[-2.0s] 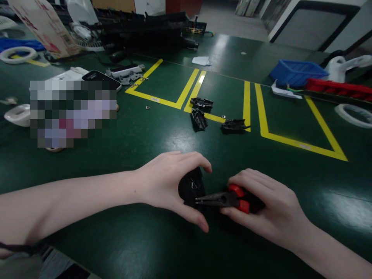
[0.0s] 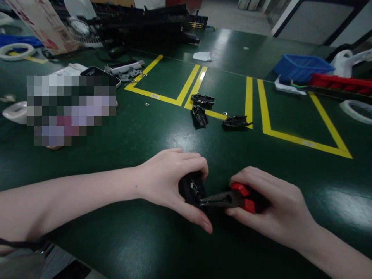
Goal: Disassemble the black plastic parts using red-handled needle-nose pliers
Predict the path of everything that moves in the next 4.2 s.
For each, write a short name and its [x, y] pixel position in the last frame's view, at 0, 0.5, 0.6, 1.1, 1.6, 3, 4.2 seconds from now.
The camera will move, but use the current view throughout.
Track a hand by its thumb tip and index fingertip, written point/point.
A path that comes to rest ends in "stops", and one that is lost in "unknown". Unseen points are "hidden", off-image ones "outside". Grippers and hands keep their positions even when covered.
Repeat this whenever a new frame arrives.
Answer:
red-handled needle-nose pliers: [235, 199] [235, 199] [233, 198] [230, 199] [246, 184] [259, 192] [237, 194]
black plastic part: [192, 190] [193, 188] [192, 189] [191, 191] [190, 196] [206, 195] [192, 190]
left hand: [217, 236]/[199, 182] [218, 239]/[199, 181] [218, 238]/[199, 181] [215, 238]/[198, 183] [207, 232]/[198, 183] [222, 187]/[221, 194] [204, 214]/[195, 182]
right hand: [225, 205]/[232, 190] [224, 204]/[230, 189] [222, 204]/[229, 189] [220, 205]/[227, 189] [238, 191]/[242, 174] [245, 191]/[253, 175] [228, 202]/[234, 190]

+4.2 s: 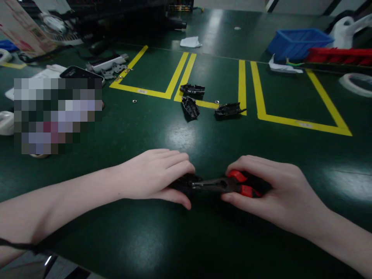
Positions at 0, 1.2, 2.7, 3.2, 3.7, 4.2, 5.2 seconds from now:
black plastic part: [186, 184] [187, 191] [185, 197] [185, 198] [184, 200] stops
left hand: [197, 209]/[190, 176] [208, 219]/[209, 171] [199, 219]/[213, 176] [199, 220]/[213, 175] [198, 224]/[214, 177] [199, 227]/[210, 182] [201, 228]/[211, 179]
right hand: [222, 194]/[229, 181] [219, 188]/[231, 183] [222, 194]/[231, 186] [220, 191]/[231, 185] [222, 197]/[234, 187] [224, 199]/[234, 187] [228, 201]/[237, 188]

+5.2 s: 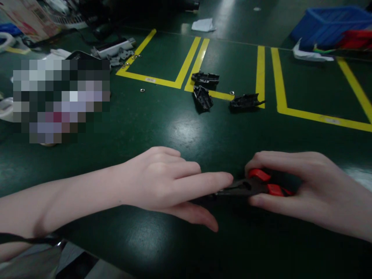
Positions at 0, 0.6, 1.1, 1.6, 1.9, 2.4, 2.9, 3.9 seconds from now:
red-handled needle-nose pliers: [256, 186] [256, 187] [255, 186] [252, 189] [262, 187] [259, 191] [307, 143] [264, 156]
black plastic part: [199, 199] [196, 195] [192, 187] [190, 186] [189, 188] [191, 180] [193, 174] [193, 159]
left hand: [218, 228]/[228, 176] [217, 232]/[226, 182] [217, 233]/[226, 186] [215, 234]/[218, 188] [206, 219]/[208, 181] [201, 207]/[203, 173] [201, 195]/[204, 167] [186, 165]/[210, 142]
right hand: [244, 200]/[253, 187] [244, 200]/[254, 187] [242, 200]/[254, 186] [240, 202]/[251, 185] [244, 200]/[255, 185] [245, 195]/[254, 180] [259, 165]/[279, 135] [262, 166]/[261, 143]

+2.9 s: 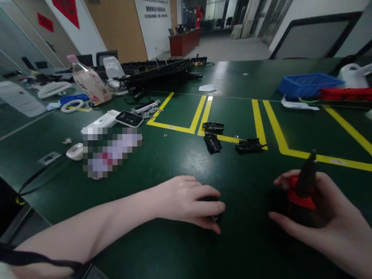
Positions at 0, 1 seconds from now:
red-handled needle-nose pliers: [304, 188] [272, 198]
black plastic part: [210, 212] [210, 198]
left hand: [220, 236]/[219, 206] [204, 203]/[222, 183]
right hand: [268, 207]/[281, 179] [273, 208]/[267, 185]

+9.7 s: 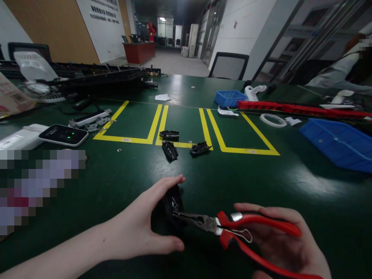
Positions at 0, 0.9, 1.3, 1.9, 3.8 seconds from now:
black plastic part: [173, 208] [166, 217] [167, 220] [167, 225] [169, 220]
left hand: [179, 239]/[181, 177] [173, 246]/[188, 191] [178, 250]/[190, 193] [176, 257]/[191, 197] [180, 256]/[190, 191]

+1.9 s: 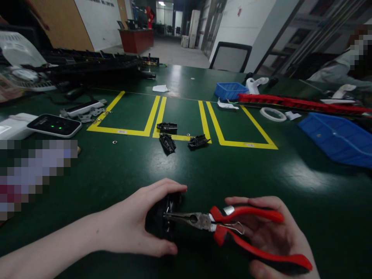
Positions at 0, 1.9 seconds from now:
red-handled needle-nose pliers: [212, 222] [219, 220]
right hand: [253, 250]/[249, 204] [249, 242]/[241, 197]

